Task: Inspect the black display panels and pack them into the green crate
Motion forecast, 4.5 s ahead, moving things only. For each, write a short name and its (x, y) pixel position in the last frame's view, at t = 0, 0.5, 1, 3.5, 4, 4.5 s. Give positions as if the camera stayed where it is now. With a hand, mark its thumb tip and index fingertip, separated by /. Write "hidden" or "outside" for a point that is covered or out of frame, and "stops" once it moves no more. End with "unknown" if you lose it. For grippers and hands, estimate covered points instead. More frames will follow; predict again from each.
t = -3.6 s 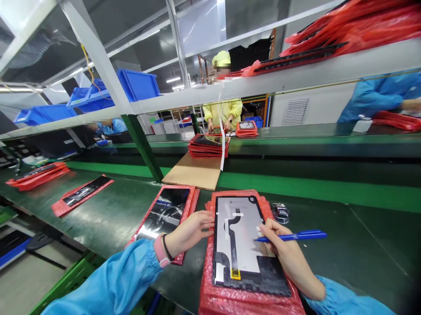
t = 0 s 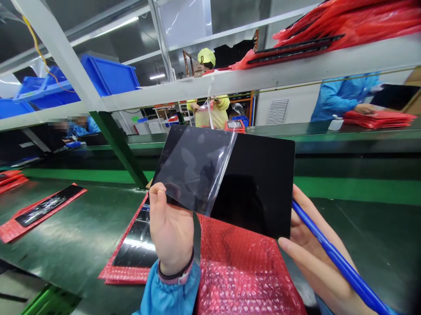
blue pen: (335, 256) (378, 279) (377, 281) hidden hidden (347, 216)
black display panel: (227, 181) (226, 207) (220, 212) (295, 264) (285, 260) (277, 257)
left hand: (161, 188)/(164, 187) (161, 184)/(161, 183) (161, 183)/(161, 185) outside/(189, 223) unknown
right hand: (280, 232)/(288, 184) (301, 235)/(294, 216) (301, 237)/(288, 228) unknown

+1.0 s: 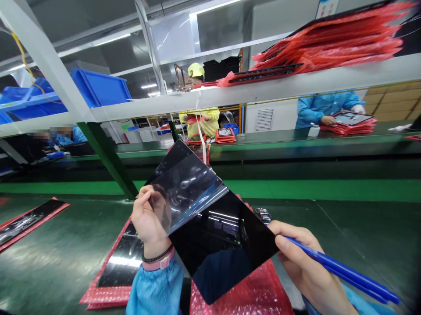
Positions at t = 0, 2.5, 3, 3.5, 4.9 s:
blue pen: (335, 267) hidden hidden (315, 213) hidden
black display panel: (207, 217) (253, 278) (242, 270) (234, 265) (224, 278)
left hand: (151, 192)/(150, 194) (254, 311)/(177, 230) unknown

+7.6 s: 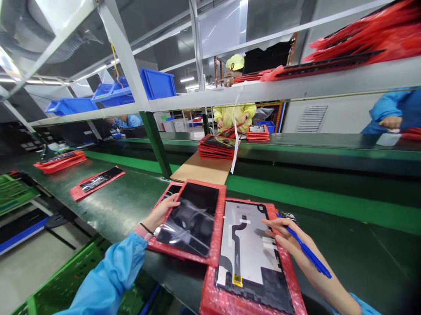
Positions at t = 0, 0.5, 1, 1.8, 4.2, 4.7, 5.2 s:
blue pen: (304, 248) (295, 251) (297, 263) (301, 252) (409, 270) hidden hidden
black display panel: (191, 217) (168, 214) (171, 208) stops
black display panel: (250, 249) (250, 249) (250, 249) (254, 248) (300, 216) (328, 219) (244, 174)
red bubble-wrap sleeve: (192, 221) (169, 217) (172, 210) stops
left hand: (183, 205)/(185, 195) (162, 198)/(163, 193) (222, 232)/(223, 222) (241, 236)/(244, 223) (287, 285)/(290, 283) (230, 187)/(232, 190) (199, 185)/(201, 183)
right hand: (275, 232)/(270, 224) (281, 230)/(263, 228) (264, 252)/(281, 265) (269, 235)/(278, 252) (366, 244)/(311, 220) unknown

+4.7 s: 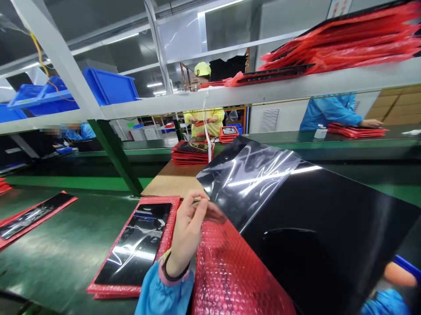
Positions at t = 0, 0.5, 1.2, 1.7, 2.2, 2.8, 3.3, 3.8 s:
blue pen: hidden hidden (332, 260) (342, 257) (340, 257) (310, 271) (305, 261) (364, 267)
black display panel: (303, 223) (219, 186) (219, 191) (216, 222) (214, 219) (231, 239) (237, 242) (257, 253)
left hand: (206, 201)/(209, 203) (168, 207)/(170, 204) (154, 199)/(159, 196) (155, 193)/(158, 191) (159, 191)/(162, 192) (180, 206)/(188, 207) (196, 216)/(198, 221) (212, 247)/(211, 258)

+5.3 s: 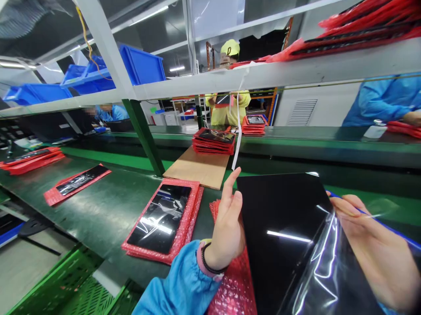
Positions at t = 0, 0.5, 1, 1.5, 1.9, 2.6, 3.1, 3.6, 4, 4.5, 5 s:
blue pen: (368, 219) (325, 199) (336, 210) (349, 224) (295, 228) (305, 218) (314, 221) (317, 222) (338, 250) (317, 282) (317, 277)
black display panel: (296, 245) (295, 248) (291, 245) (289, 254) (264, 263) (271, 270) (245, 271) (155, 224) (161, 220) (169, 221) (169, 221)
red bubble-wrap sleeve: (236, 280) (236, 280) (236, 280) (236, 280) (236, 280) (275, 275) (251, 281) (159, 228) (164, 224) (171, 225) (171, 225)
left hand: (237, 189)/(238, 171) (242, 195)/(239, 171) (247, 217)/(238, 172) (241, 206)/(228, 173) (216, 236)/(215, 220) (223, 235)/(214, 240) (216, 238)/(217, 218) (146, 216)/(148, 207) (153, 212)/(153, 202) (214, 236)/(212, 226) (224, 234)/(220, 223)
right hand: (341, 206)/(348, 203) (328, 201)/(340, 204) unknown

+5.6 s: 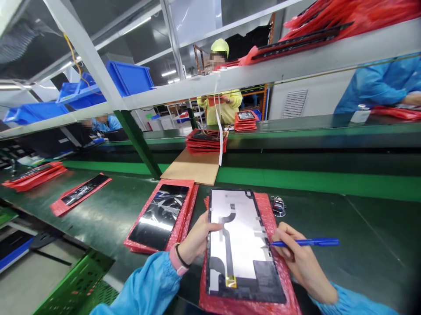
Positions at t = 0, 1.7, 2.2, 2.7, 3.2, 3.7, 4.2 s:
blue pen: (304, 242) hidden (380, 248) (346, 243) (318, 239) (331, 246) (356, 257)
black display panel: (241, 243) (264, 210) (278, 201) (258, 184) (230, 169) (224, 183) (218, 190)
left hand: (227, 228)/(226, 213) (259, 236)/(290, 232) (218, 192)/(220, 194) (197, 173)/(201, 170) (181, 176)/(186, 174) (175, 169)/(177, 168) (175, 167)/(176, 169)

